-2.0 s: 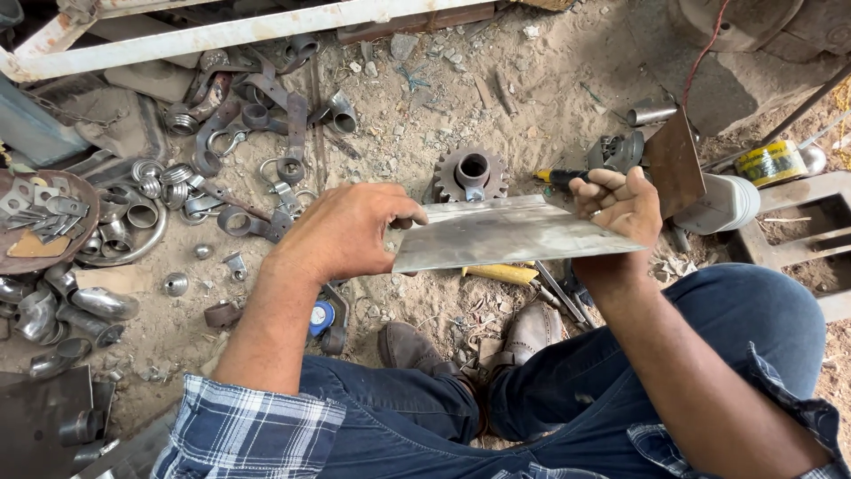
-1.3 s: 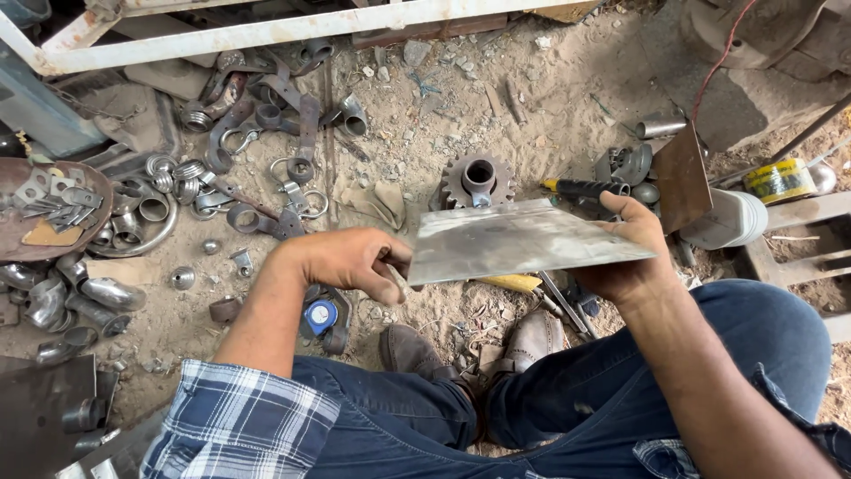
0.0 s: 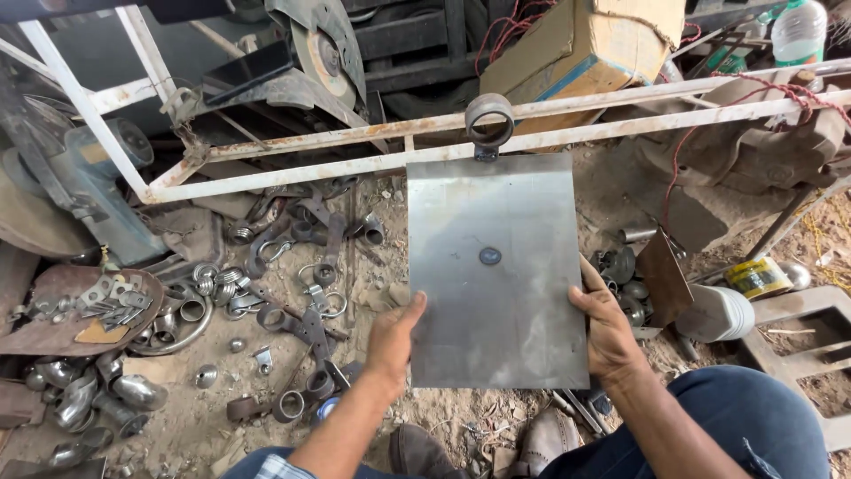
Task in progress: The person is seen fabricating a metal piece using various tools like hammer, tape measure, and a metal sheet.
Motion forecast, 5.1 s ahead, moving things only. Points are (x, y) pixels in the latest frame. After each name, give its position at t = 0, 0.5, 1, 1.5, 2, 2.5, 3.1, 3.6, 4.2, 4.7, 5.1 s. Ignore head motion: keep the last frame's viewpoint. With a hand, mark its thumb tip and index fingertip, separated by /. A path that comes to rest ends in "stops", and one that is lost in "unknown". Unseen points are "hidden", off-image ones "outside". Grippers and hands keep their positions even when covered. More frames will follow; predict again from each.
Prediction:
metal sheet with welded ring: (496, 270) (480, 280) (498, 284) (502, 328) (494, 330) stops
left hand: (423, 297)/(437, 314) (404, 300)/(412, 335) (430, 306)/(433, 337) (460, 361)/(450, 368) (458, 366)/(445, 370) (448, 374)/(438, 371) (440, 386)/(435, 400) (443, 389)/(430, 395) (439, 387)/(425, 389) (444, 385)/(427, 389) (447, 381)/(430, 369)
right hand: (569, 289)/(567, 254) (551, 291)/(546, 267) (612, 279)/(562, 275) (594, 301)/(560, 317) (569, 298)/(555, 314) (541, 306)/(541, 313) (539, 322)/(544, 319) (549, 310)/(543, 322) (538, 314)/(541, 322) stops

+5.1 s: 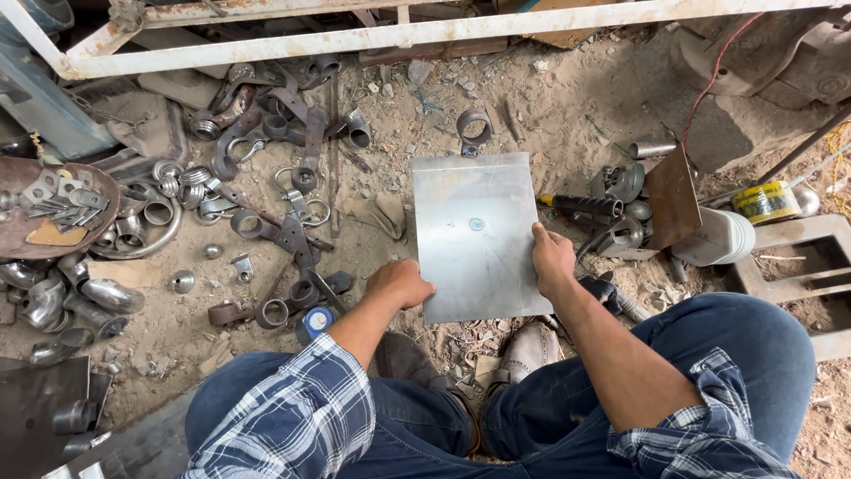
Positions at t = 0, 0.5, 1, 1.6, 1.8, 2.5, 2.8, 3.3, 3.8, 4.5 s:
right hand: (537, 224)/(538, 232) (538, 225)/(538, 230) (535, 232)/(537, 231) (533, 233)/(536, 232) (532, 234)/(536, 232) (528, 242)/(528, 239) (524, 241)/(526, 235) (524, 240)/(527, 237) (524, 234)/(539, 220) (589, 182)/(574, 165)

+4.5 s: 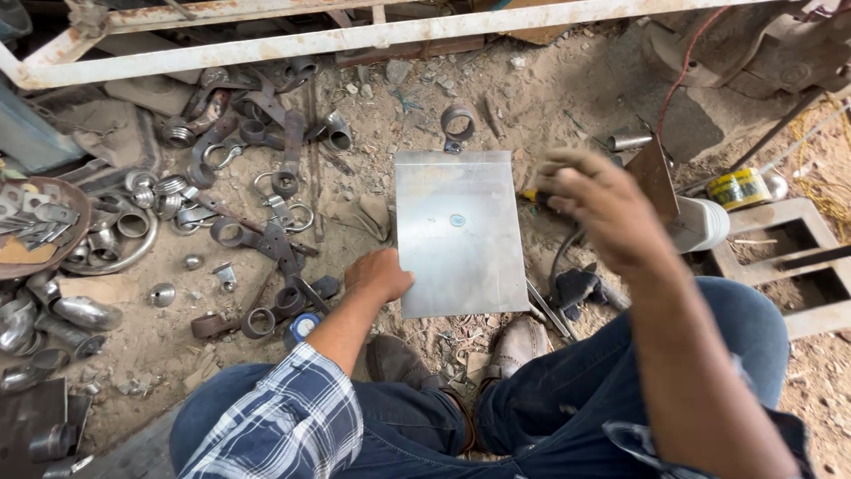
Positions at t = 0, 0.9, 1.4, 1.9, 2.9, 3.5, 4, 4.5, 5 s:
metal sheet with welded ring: (459, 233) (475, 216) stops
blue tape measure: (304, 327) (304, 327) (304, 327) (328, 321) (289, 335) (447, 286) (443, 245) (562, 157) (606, 141)
left hand: (409, 276)/(396, 264) (367, 264)/(356, 230) (349, 261)/(334, 253) (322, 263)/(302, 257) (319, 313)/(290, 314) (436, 295)/(425, 308) (427, 239)/(421, 245) (390, 212)/(391, 215) (436, 288)/(424, 261)
right hand: (561, 174)/(546, 157) (747, 296)/(734, 287) (780, 322)/(768, 316) unknown

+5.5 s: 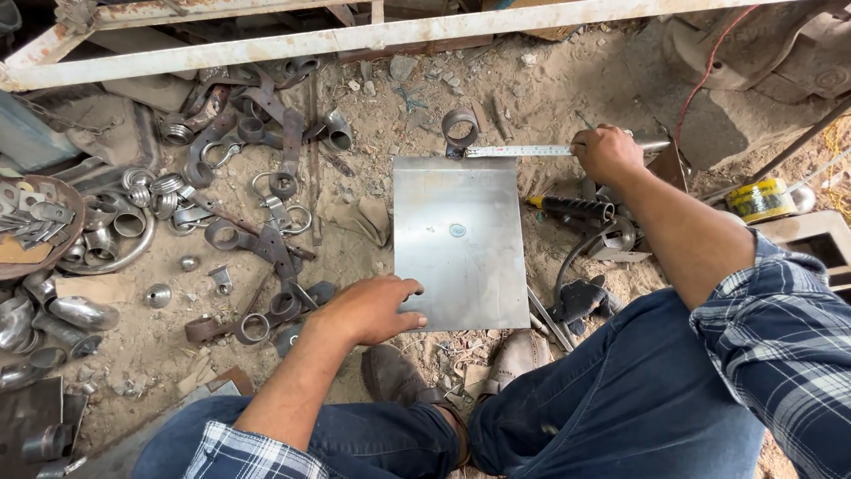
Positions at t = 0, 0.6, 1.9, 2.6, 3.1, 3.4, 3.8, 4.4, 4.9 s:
blue tape measure: (581, 149) (575, 160) (575, 169) (576, 169) (547, 232) (429, 283) (317, 179) (337, 156) (339, 155)
left hand: (423, 322)/(419, 289) (422, 321)/(419, 289) (423, 317)/(418, 283) (423, 317)/(418, 284) (463, 281)/(444, 243) (415, 248)/(427, 238) (327, 177)/(324, 182) (347, 155)/(340, 155) (347, 153)/(343, 152)
right hand: (571, 149)/(575, 149) (567, 159)/(569, 158) (565, 169)/(569, 165) (569, 168)/(571, 168) (511, 218)/(509, 222) (417, 248)/(408, 251) (454, 218)/(454, 195) (577, 186)/(580, 172) (570, 188)/(574, 175)

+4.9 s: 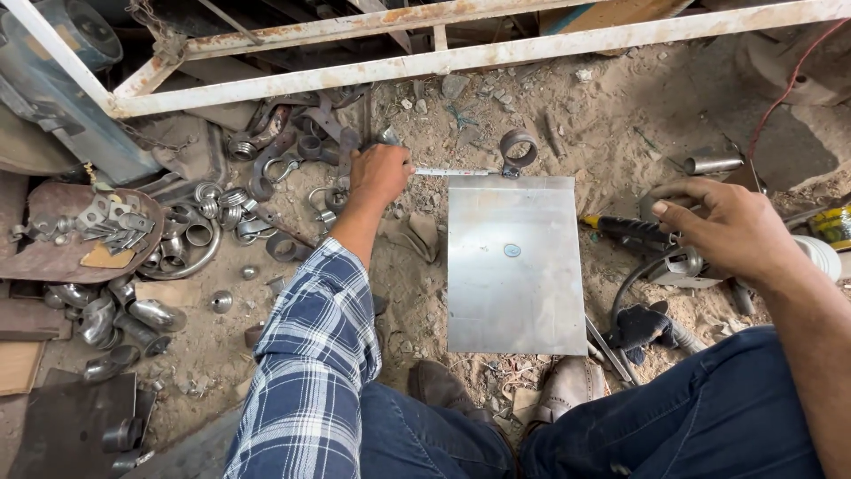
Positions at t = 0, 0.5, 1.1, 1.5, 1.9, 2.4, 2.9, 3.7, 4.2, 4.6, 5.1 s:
blue tape measure: (406, 170) (409, 169) (411, 170) (410, 170) (387, 164) (558, 256) (741, 176) (692, 179) stops
left hand: (414, 169)/(409, 168) (416, 169)/(412, 170) (416, 169)/(413, 170) (417, 170)/(413, 172) (393, 166)/(395, 161) (538, 219)/(547, 222) (571, 394)/(566, 349) (574, 405)/(563, 361) stops
right hand: (658, 210)/(659, 196) (657, 210)/(658, 199) (658, 212)/(657, 199) (658, 212)/(658, 198) (649, 223)/(650, 206) (538, 262)/(543, 200) (725, 181)/(726, 172) (681, 181)/(682, 177) stops

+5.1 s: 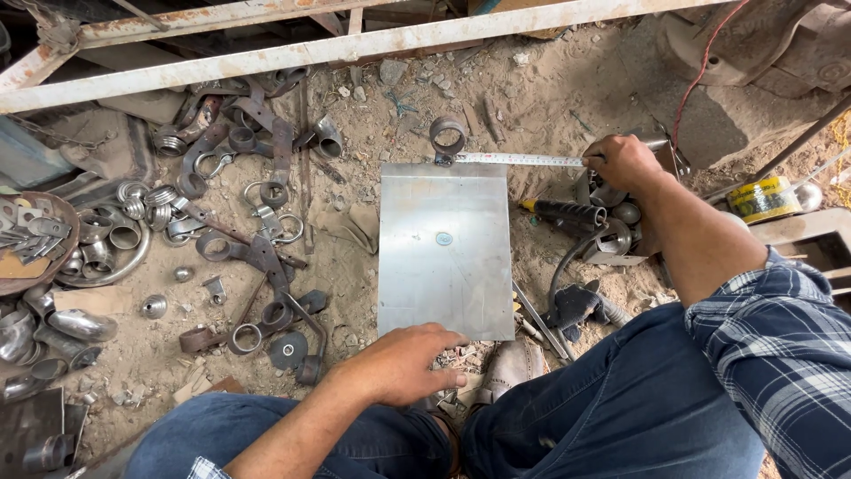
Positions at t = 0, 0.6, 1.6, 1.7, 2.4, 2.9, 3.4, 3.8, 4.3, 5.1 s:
blue tape measure: (592, 161) (587, 162) (586, 170) (585, 170) (587, 169) (602, 162) (582, 182) (395, 354) (378, 329) (374, 339)
left hand: (461, 384)/(464, 342) (460, 384)/(462, 342) (461, 385)/(461, 342) (461, 386)/(461, 342) (461, 385)/(461, 342) (458, 385)/(462, 342) (458, 381)/(457, 328) (405, 288)/(411, 291) (391, 297)/(382, 284) (400, 310)/(386, 302)
right hand: (585, 163)/(586, 159) (577, 164)/(580, 161) (577, 171)/(578, 168) (577, 171)/(578, 168) (577, 171)/(580, 169) (598, 156)/(606, 158) (558, 154)/(554, 154) (471, 229)/(484, 200) (484, 261)/(494, 272) (503, 238)/(508, 239)

